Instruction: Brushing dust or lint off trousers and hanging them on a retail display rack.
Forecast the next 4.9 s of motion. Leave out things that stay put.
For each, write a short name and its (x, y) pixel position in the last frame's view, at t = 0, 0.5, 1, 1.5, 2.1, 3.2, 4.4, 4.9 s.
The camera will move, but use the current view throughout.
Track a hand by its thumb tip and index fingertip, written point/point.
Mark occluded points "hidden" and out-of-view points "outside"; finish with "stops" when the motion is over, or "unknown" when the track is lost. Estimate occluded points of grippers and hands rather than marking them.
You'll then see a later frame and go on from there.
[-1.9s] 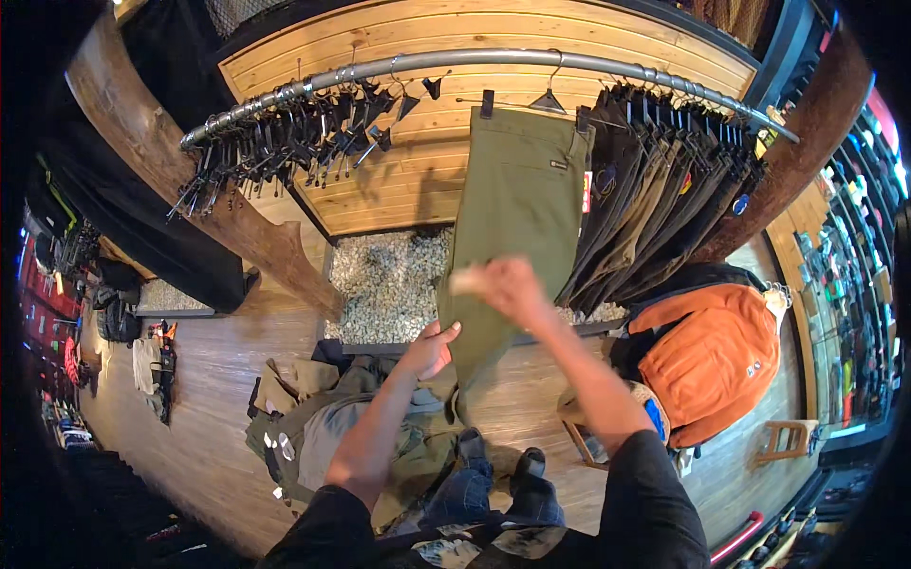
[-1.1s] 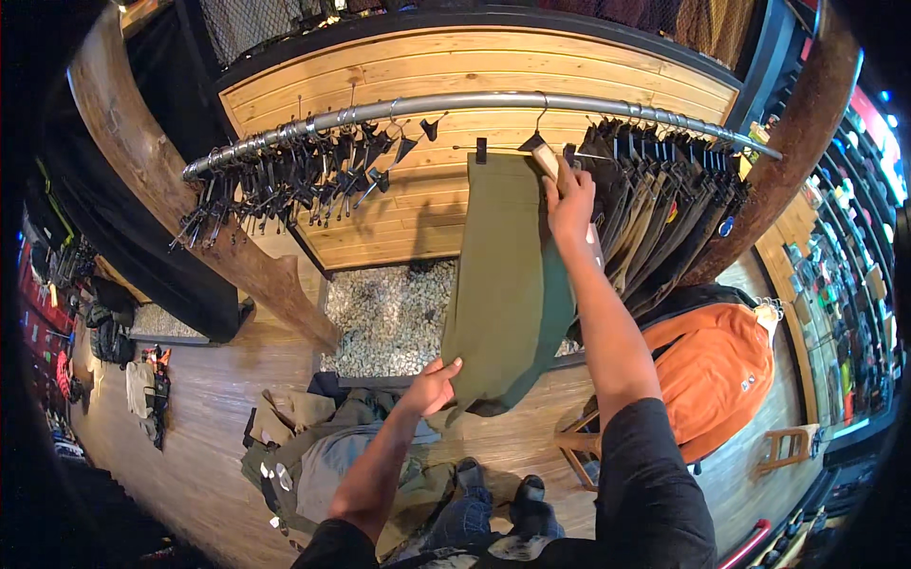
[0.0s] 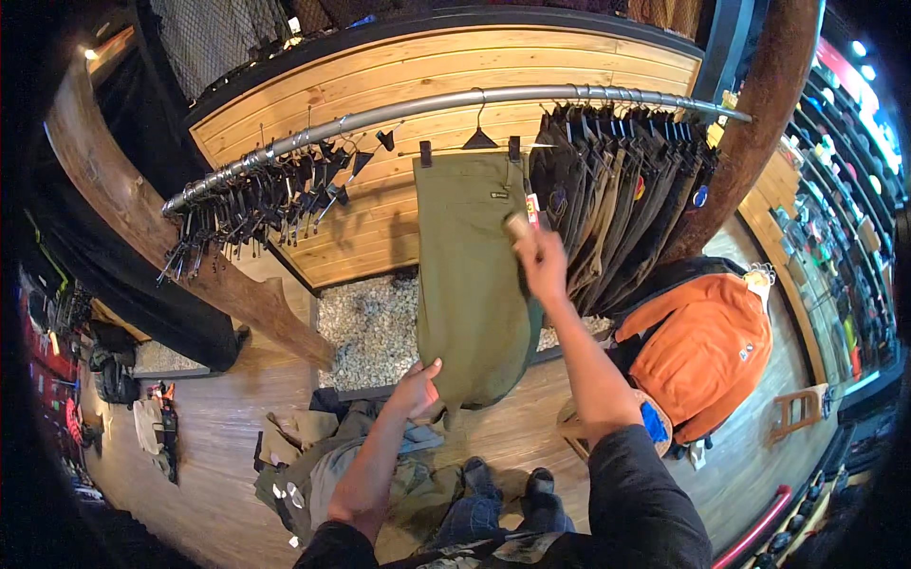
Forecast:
olive green trousers on clip hanger: (473, 277) (472, 282) (476, 294) (500, 323) (499, 346) (526, 404) (535, 442) (514, 418)
wooden clothes brush: (521, 232) (548, 331) (534, 387) (558, 417) (513, 459) (578, 489) (596, 516) (544, 542)
left hand: (437, 360)/(445, 350) (436, 361)/(443, 355) (469, 410)/(463, 392) (504, 453)/(493, 437) (496, 474)/(495, 465) (532, 543)/(529, 524) (532, 565)/(529, 550) (529, 552)/(528, 543)
right hand: (519, 248)/(529, 230) (544, 331)/(543, 331) (535, 382)/(529, 383) (559, 415)/(557, 405) (521, 469)/(529, 452) (582, 488)/(579, 479) (602, 507)/(582, 511) (566, 544)/(572, 535)

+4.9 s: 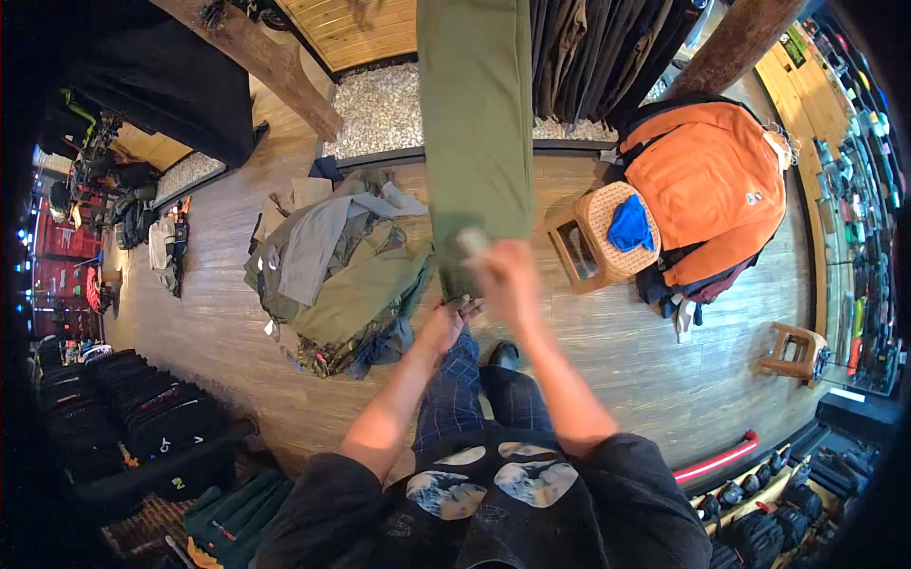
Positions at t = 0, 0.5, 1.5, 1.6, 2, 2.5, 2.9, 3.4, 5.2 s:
olive green trousers on clip hanger: (477, 111) (481, 118) (481, 110) (480, 113) (491, 111) (519, 100) (499, 97) (527, 94) outside
wooden clothes brush: (473, 248) (520, 247) (547, 262) (508, 255) (524, 275) (560, 259) (512, 250) (597, 172) outside
left hand: (465, 297)/(469, 287) (463, 308)/(469, 298) (463, 298)/(468, 287) (459, 298)/(465, 289) (448, 284)/(459, 283) (498, 265)/(502, 264) (492, 281)/(495, 278) (499, 289)/(505, 285) outside
right hand: (498, 259)/(510, 255) (512, 257)/(519, 251) (538, 265)/(545, 266) (521, 261)/(530, 257) (534, 267)/(516, 266) (548, 266)/(553, 261) (531, 258)/(541, 246) (588, 176)/(593, 172) outside

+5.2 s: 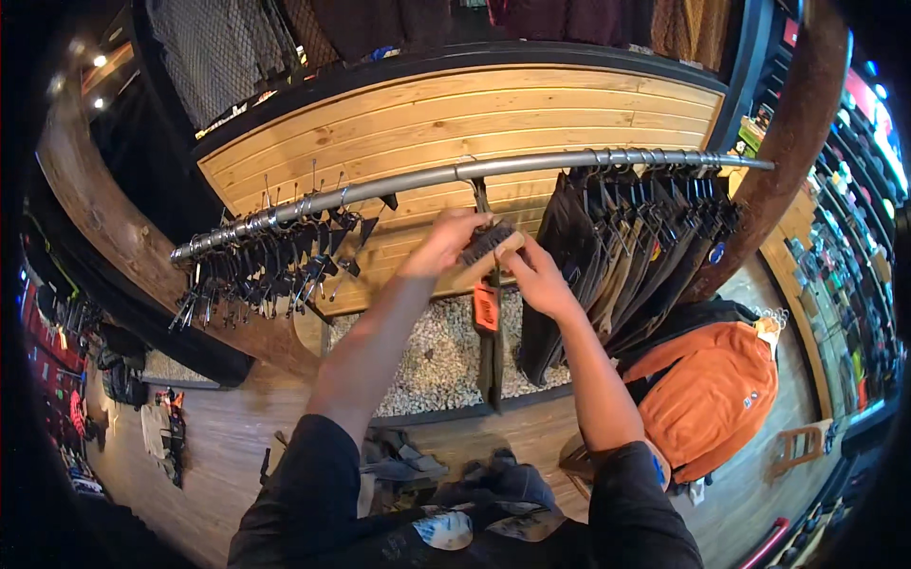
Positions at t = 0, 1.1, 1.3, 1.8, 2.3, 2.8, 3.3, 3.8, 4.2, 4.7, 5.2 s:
olive green trousers on clip hanger: (488, 306) (487, 315) (495, 313) (482, 297) (461, 288) (474, 282) (475, 294) (465, 296) (470, 299) (461, 304) (450, 313)
wooden clothes brush: (492, 245) (508, 250) (507, 246) (478, 211) (491, 224) (528, 295) (535, 294) (464, 290) (507, 265) (505, 250) (433, 251)
left hand: (490, 211)/(494, 220) (492, 196)/(486, 171) (495, 194)/(482, 188) (464, 144)/(442, 137) (431, 297)/(412, 284) (452, 331)/(449, 311) (453, 358)/(450, 349) (448, 355)/(451, 350) (449, 368)/(452, 361) (441, 373)/(445, 367) (450, 381)/(453, 378)
right hand: (504, 253)/(505, 248) (493, 258)/(515, 247) (491, 254)/(512, 241) (471, 225)/(487, 211) (475, 235)/(494, 217) (509, 295)/(534, 275) (512, 291)/(522, 278) (462, 310)/(464, 295) (478, 285)/(485, 273) (492, 261)/(503, 242) (449, 253)/(461, 231)

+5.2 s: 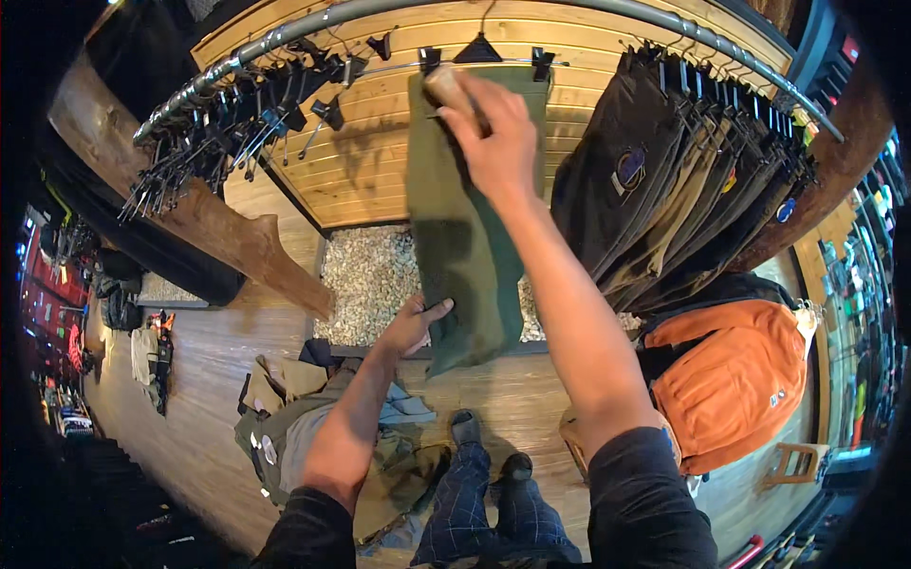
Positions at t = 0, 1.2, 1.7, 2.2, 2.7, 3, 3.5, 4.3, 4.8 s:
olive green trousers on clip hanger: (467, 211) (451, 199) (462, 229) (466, 229) (541, 240) (476, 213) (499, 198) (516, 134) (490, 170)
wooden clothes brush: (453, 98) (501, 313) (459, 340) (493, 311) (514, 409) (550, 239) (495, 105) (541, 101) (563, 99)
left hand: (455, 303)/(459, 299) (435, 302)/(443, 298) (436, 301)/(447, 295) (440, 302)/(456, 297) (488, 317)/(506, 312) (435, 319)/(445, 322) (495, 320)/(497, 313) (531, 136)/(529, 89) (513, 79)/(519, 62)
right hand: (477, 102)/(497, 77) (494, 313)/(504, 310) (462, 347)/(475, 339) (500, 313)/(505, 311) (498, 391)/(507, 384) (533, 235)/(553, 230) (485, 46)/(486, 74) (525, 53)/(527, 77) (530, 78)/(536, 91)

